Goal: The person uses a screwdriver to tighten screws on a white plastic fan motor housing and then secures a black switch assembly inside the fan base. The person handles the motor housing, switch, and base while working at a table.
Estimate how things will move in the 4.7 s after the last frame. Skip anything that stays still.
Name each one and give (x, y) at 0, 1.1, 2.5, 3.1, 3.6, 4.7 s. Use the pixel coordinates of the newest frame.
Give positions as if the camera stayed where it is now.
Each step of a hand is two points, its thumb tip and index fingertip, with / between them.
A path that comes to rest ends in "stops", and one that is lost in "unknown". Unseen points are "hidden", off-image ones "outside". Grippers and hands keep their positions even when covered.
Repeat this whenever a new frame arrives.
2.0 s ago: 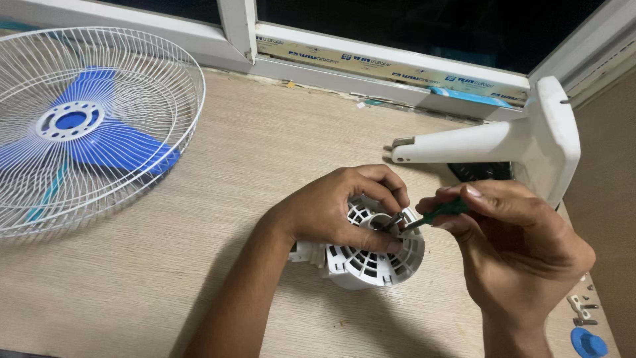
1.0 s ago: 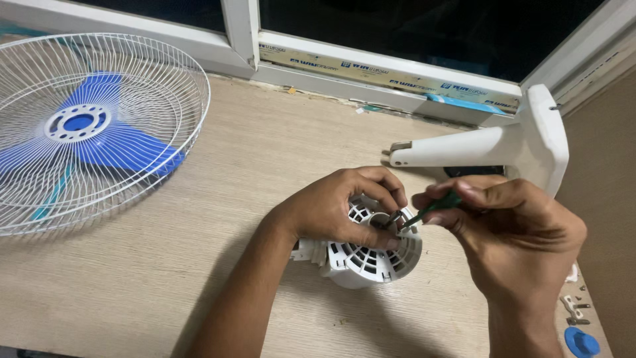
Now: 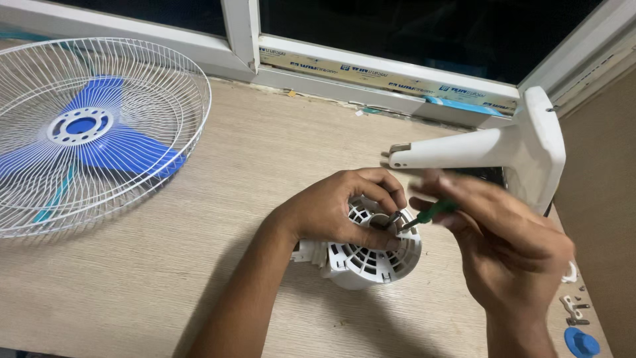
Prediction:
green-handled screwdriver: (429, 213) (438, 210) (442, 211) (441, 209) (438, 216) (442, 207)
right hand: (438, 212)/(441, 190) (439, 215)/(462, 194) (442, 213)/(475, 206) (444, 212)/(468, 210) (448, 208)/(470, 219) (427, 210)/(448, 171)

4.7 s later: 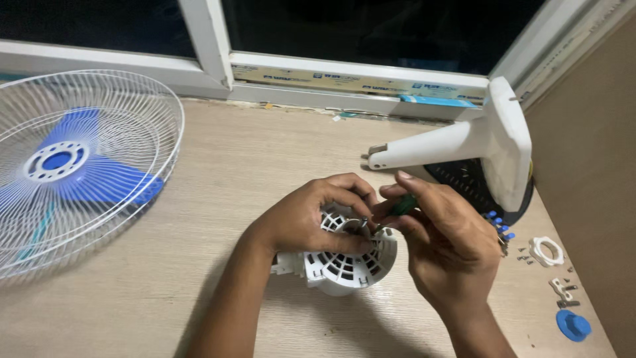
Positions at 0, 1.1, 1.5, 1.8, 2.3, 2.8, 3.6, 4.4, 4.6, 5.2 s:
white fan motor housing: (345, 255) (381, 235) (406, 226) (410, 222) (406, 226) (407, 224) (405, 222) (406, 218) (408, 220) (415, 243)
green-handled screwdriver: (399, 210) (439, 190) (480, 189) (486, 193) (477, 178) (478, 183) (454, 173) (448, 216) (448, 219) hidden
left hand: (365, 258)/(373, 232) (406, 225)/(411, 207) (431, 221)/(436, 198) (435, 224)/(447, 189) (436, 223)/(448, 189) (437, 221)/(447, 192) (433, 223)/(441, 198) (418, 203)/(428, 201) (408, 224)/(426, 208) (416, 257)/(451, 229)
right hand: (388, 213)/(398, 173) (430, 199)/(440, 160) (481, 195)/(489, 161) (488, 196)/(497, 172) (464, 191)/(488, 153) (469, 185)/(484, 156) (450, 183)/(460, 168) (412, 213)/(424, 192) (409, 217)/(420, 195) (407, 224)/(415, 208)

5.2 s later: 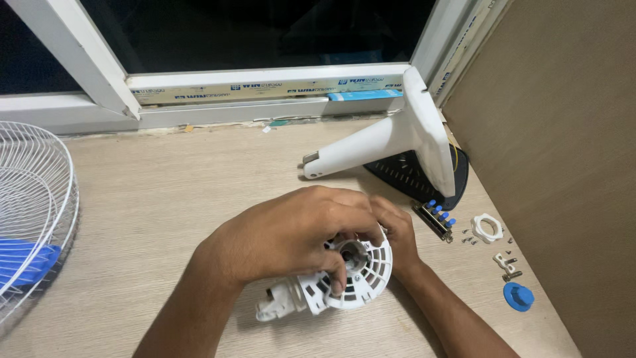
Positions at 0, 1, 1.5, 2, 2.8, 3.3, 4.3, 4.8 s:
white fan motor housing: (346, 271) (333, 261) (318, 246) (317, 244) (321, 248) (331, 243) (160, 159) (150, 154)
green-handled screwdriver: hidden (380, 228) (373, 222) (371, 222) (368, 221) (360, 200) (357, 200) (368, 214)
left hand: (349, 287)/(380, 247) (333, 263)/(355, 232) (318, 252)/(339, 203) (319, 243)/(342, 187) (334, 227)/(346, 209) (357, 300)/(354, 152) (185, 151)/(125, 124) (336, 193)/(307, 144)
right hand: (347, 236)/(352, 217) (347, 236)/(349, 209) (351, 222)/(349, 205) (348, 223)/(344, 204) (343, 229)/(342, 213) (355, 208)/(356, 192) (349, 206)/(352, 196) (341, 220)/(356, 205)

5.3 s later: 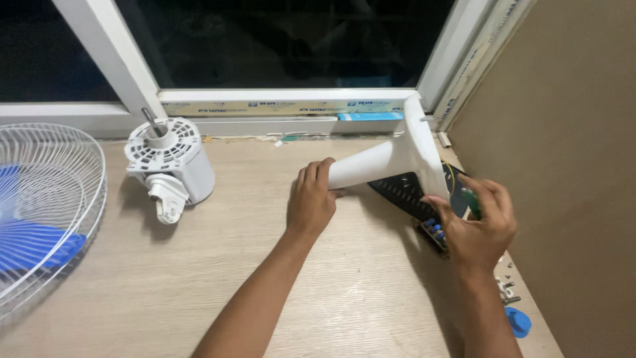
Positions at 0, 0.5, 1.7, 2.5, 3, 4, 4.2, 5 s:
green-handled screwdriver: (472, 203) (382, 232) (388, 227) (444, 228) (443, 215) (392, 252) (381, 259) (395, 249)
white fan base with neck: (405, 155) (363, 162) (318, 206) (315, 210) (313, 218) (324, 253) (324, 253) (316, 247)
black switch assembly with blue buttons: (433, 235) (433, 235) (433, 235) (429, 234) (428, 216) (362, 276) (343, 256) (336, 252)
left hand: (339, 192)/(331, 161) (313, 186)/(281, 162) (289, 232)/(293, 209) (284, 235)/(292, 223) (271, 238)/(280, 206) (359, 267)/(357, 258) (333, 270)/(322, 262) (314, 276)/(294, 223)
right hand: (428, 197)/(462, 181) (380, 234)/(365, 201) (373, 223)/(378, 208) (414, 248)/(443, 221) (424, 214)/(441, 198) (379, 268)/(371, 237) (362, 266)/(355, 242) (369, 244)/(364, 237)

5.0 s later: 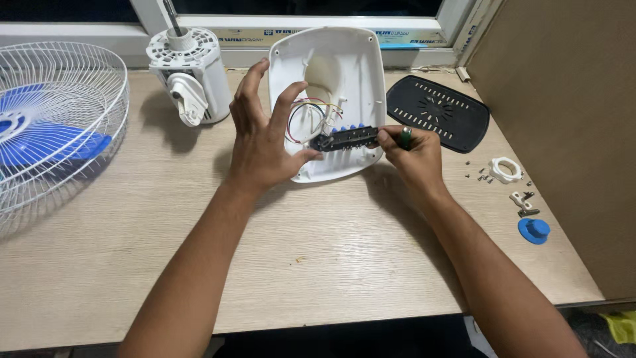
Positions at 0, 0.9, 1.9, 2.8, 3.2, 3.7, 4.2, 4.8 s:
green-handled screwdriver: (404, 139) (392, 140) (377, 135) (373, 142) (365, 151) (375, 143) (368, 148) (369, 147)
black switch assembly with blue buttons: (346, 139) (340, 143) (334, 137) (335, 134) (332, 134) stops
left hand: (323, 162)/(305, 86) (311, 117)/(282, 103) (330, 137)/(294, 98) (329, 141)/(294, 96) (331, 139)/(286, 87) (331, 139)/(288, 89) stops
right hand: (379, 135)/(374, 131) (367, 142)/(363, 139) (359, 136)/(356, 134) (358, 141)/(359, 121) (351, 152)/(347, 125) (358, 142)/(362, 129) (350, 148)/(344, 138) (350, 149)/(344, 137)

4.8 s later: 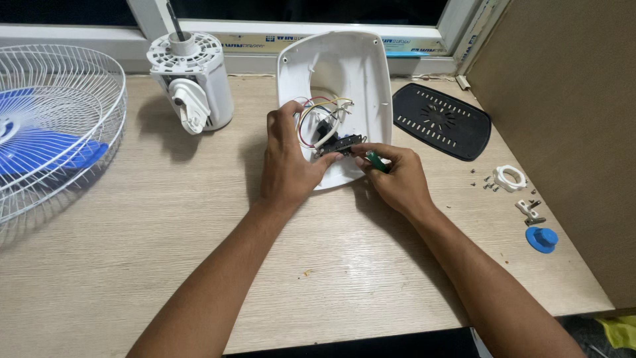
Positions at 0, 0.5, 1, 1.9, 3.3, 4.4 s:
green-handled screwdriver: (377, 161) (376, 162) (405, 145) (400, 153) stops
right hand: (358, 163)/(352, 150) (358, 162)/(351, 148) (377, 149)/(392, 126) (371, 154)/(377, 141) (361, 161)/(376, 142) (360, 156)/(375, 142)

